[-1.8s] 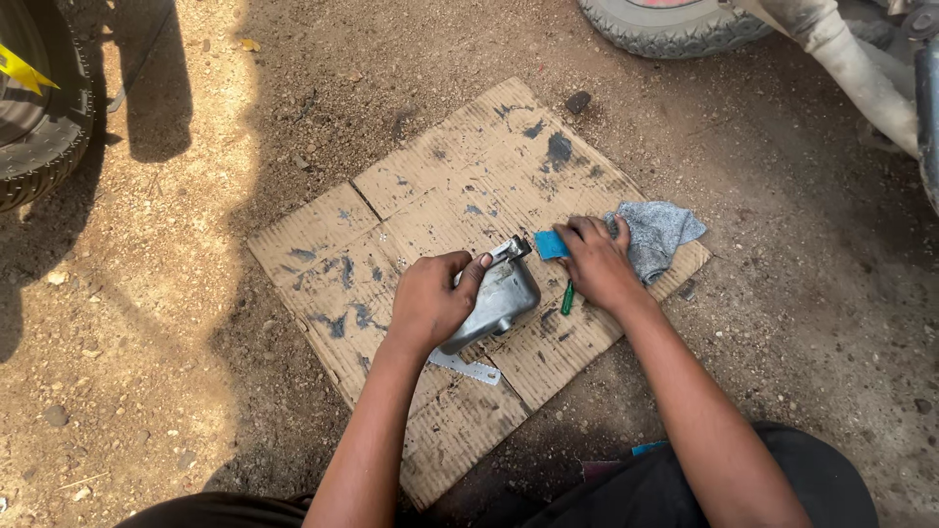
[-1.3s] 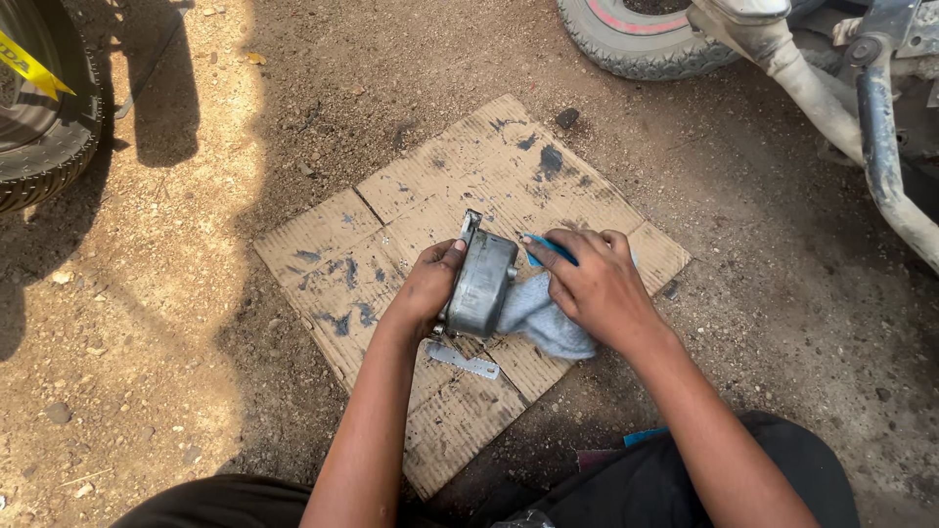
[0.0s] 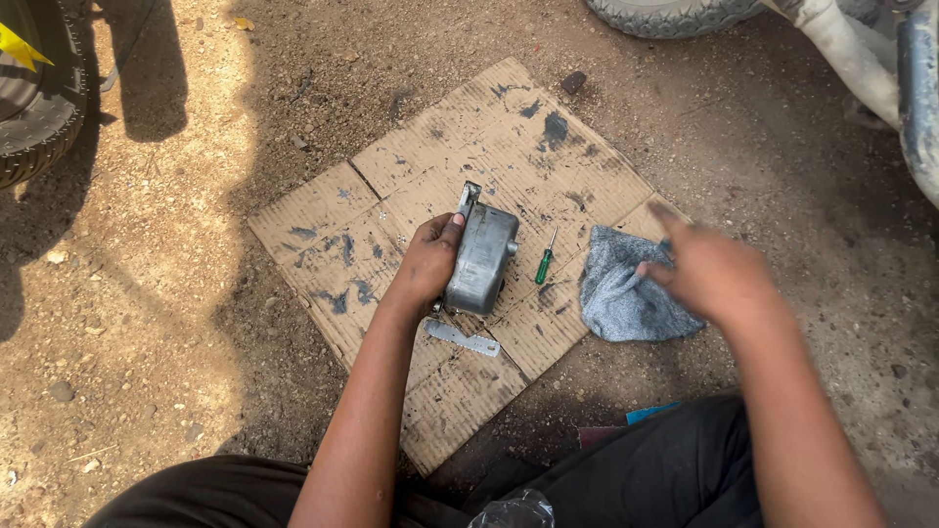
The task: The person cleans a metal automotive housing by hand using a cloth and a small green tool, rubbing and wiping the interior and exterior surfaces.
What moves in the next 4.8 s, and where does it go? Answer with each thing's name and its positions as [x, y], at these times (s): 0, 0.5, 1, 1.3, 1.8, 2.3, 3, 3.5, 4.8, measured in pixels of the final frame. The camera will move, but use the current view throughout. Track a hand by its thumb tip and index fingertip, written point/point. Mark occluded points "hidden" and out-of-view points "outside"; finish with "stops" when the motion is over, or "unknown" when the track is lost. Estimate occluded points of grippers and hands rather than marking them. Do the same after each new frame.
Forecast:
gray metal housing: [478, 255] [473, 250] [480, 267] [500, 276] [499, 278] [494, 277] [494, 275] [498, 270] [503, 277]
blue-gray cloth: [631, 290] [695, 359] hidden hidden hidden hidden hidden hidden hidden
blue and maroon sandpaper piece: hidden [815, 385] outside [587, 253] [549, 268] [541, 237] [516, 260] [529, 238] [538, 247]
left hand: [460, 216]/[464, 219] [456, 209]/[462, 213] [472, 228]/[472, 232] [497, 235]/[498, 237] [508, 237]/[513, 244] [497, 235]/[503, 242] [498, 231]/[501, 236] [497, 229]/[500, 236] [512, 246]/[510, 260]
right hand: [647, 276]/[660, 209] [779, 404]/[760, 351] [903, 294]/[896, 228] [573, 277]/[563, 239] [536, 293]/[532, 245] [532, 260]/[523, 232] [527, 270]/[522, 245] [527, 250]/[533, 223] [544, 263]/[541, 256]

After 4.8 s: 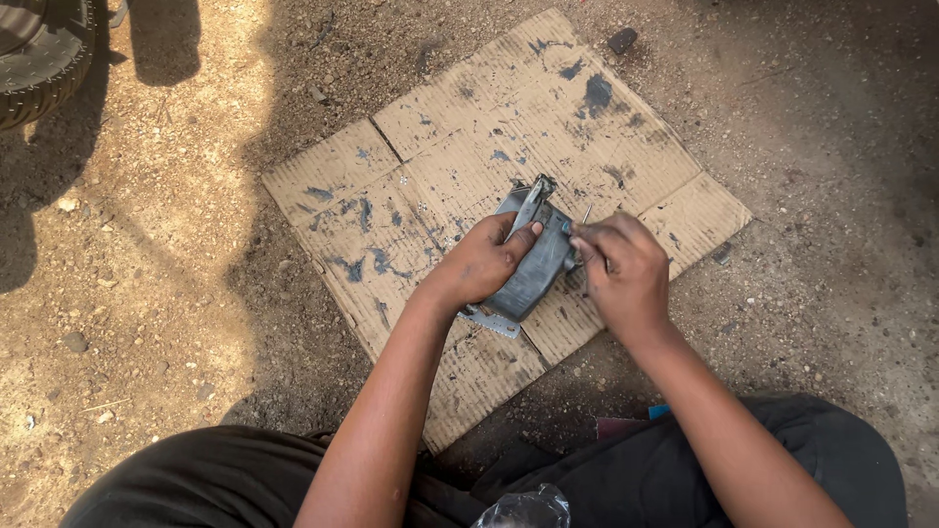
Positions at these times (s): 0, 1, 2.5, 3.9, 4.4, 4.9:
left hand: [539, 227]/[534, 240] [519, 215]/[521, 224] [522, 222]/[519, 234] [532, 230]/[528, 225] [530, 225]/[523, 231] [533, 220]/[527, 231]
right hand: [575, 248]/[571, 240] [535, 302]/[523, 292] [562, 265]/[554, 259] [551, 273]/[542, 266] [586, 249]/[572, 227] [582, 209]/[582, 229]

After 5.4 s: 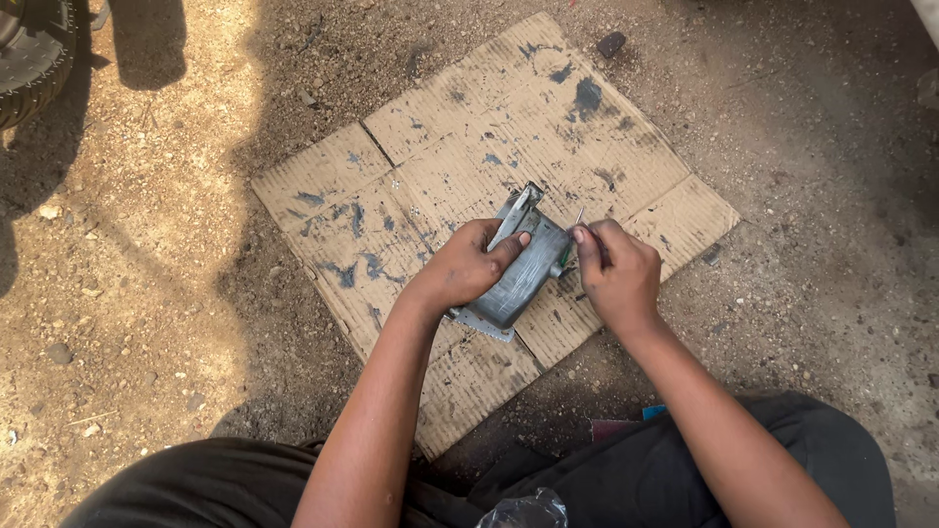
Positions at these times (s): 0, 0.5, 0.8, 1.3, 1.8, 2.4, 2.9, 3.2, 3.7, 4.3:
blue and maroon sandpaper piece: hidden hidden hidden hidden hidden hidden [555, 268] [534, 274] [557, 248] hidden
left hand: [528, 236]/[520, 246] [528, 234]/[522, 247] [524, 231]/[516, 243] [526, 231]/[518, 241] [522, 227]/[516, 240] [511, 219]/[508, 230] [508, 214]/[509, 227] [511, 217]/[508, 228] [523, 225]/[524, 237] [529, 232]/[527, 249]
right hand: [574, 230]/[583, 241] [556, 255]/[569, 257] [540, 264]/[553, 269] [543, 255]/[557, 255] [531, 271]/[546, 272] [532, 280]/[543, 282] [551, 277]/[562, 262] [549, 281]/[544, 265] [555, 254]/[553, 233] [548, 272]/[537, 278]

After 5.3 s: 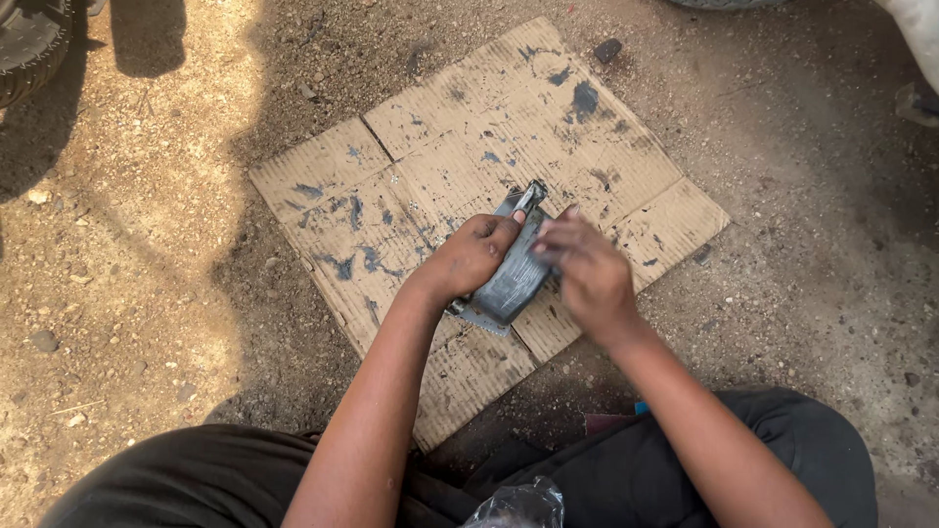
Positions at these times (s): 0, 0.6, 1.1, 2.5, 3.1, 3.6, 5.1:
blue and maroon sandpaper piece: hidden [555, 255] hidden [529, 250] [528, 261] [555, 209] hidden
right hand: [545, 260]/[530, 265] [534, 278]/[525, 281] [534, 269]/[524, 266] [527, 270]/[514, 278] [515, 292]/[510, 302] [556, 243]/[538, 250] [543, 246]/[535, 256]

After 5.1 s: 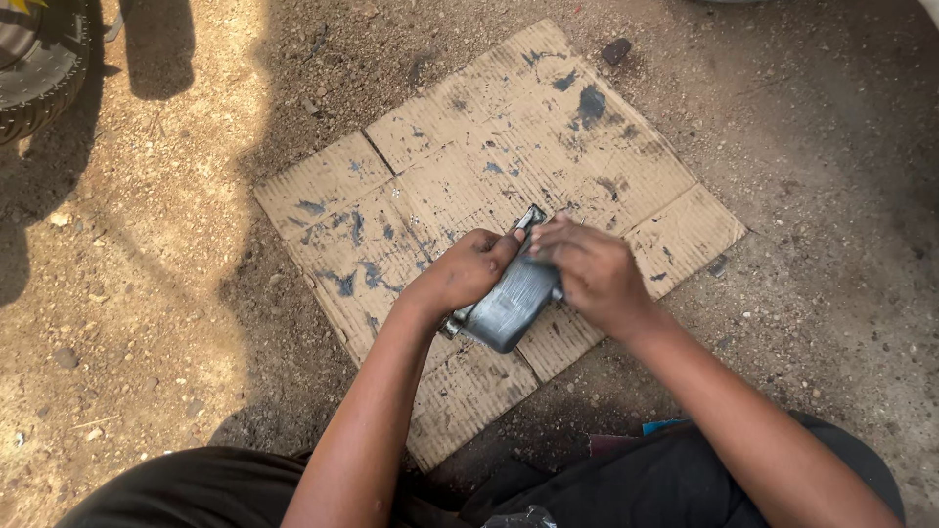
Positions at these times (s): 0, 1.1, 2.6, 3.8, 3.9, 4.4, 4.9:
gray metal housing: [509, 290] [510, 281] [518, 283] [521, 226] [523, 233] [529, 236] [530, 237]
blue and maroon sandpaper piece: hidden [540, 232] [662, 204] [589, 225] [591, 208] [562, 227] [565, 229]
left hand: [516, 236]/[506, 262] [502, 233]/[507, 241] [522, 239]/[522, 250] [494, 214]/[506, 205] [496, 215]/[508, 209] [512, 223]/[525, 229] [512, 222]/[520, 224]
right hand: [537, 265]/[529, 276] [539, 263]/[525, 267] [662, 196]/[664, 184] [594, 215]/[588, 194] [593, 215]/[588, 189] [589, 234]/[572, 219] [584, 234]/[568, 223]

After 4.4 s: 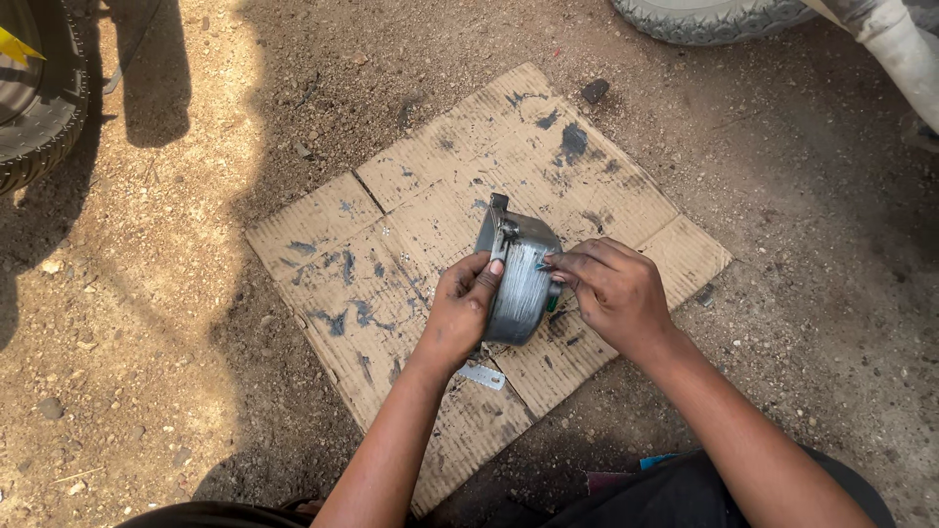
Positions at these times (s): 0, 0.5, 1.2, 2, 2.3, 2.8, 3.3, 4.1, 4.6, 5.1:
gray metal housing: [516, 274] [518, 275] [516, 272] [485, 270] [482, 264] [489, 264] [489, 265] [488, 262] [501, 275] [500, 267]
blue and maroon sandpaper piece: [547, 265] [550, 267] [527, 282] [533, 288] [527, 290] [542, 274] [531, 298] [534, 277] [544, 308] [533, 295]
left hand: [500, 262]/[514, 267] [500, 261]/[509, 262] [508, 267]/[512, 259] [454, 264]/[449, 253] [479, 258]/[485, 276] [479, 255]/[494, 282] [479, 254]/[487, 278] [487, 257]/[495, 287] [502, 268]/[510, 295] [492, 258]/[504, 282]
right hand: [574, 271]/[556, 258] [569, 272]/[553, 261] [544, 301]/[536, 293] [542, 298]/[546, 297] [545, 300]/[540, 293] [558, 282]/[544, 281] [553, 294]/[542, 294] [537, 291]/[542, 298] [546, 307]/[548, 304] [534, 307]/[536, 308]

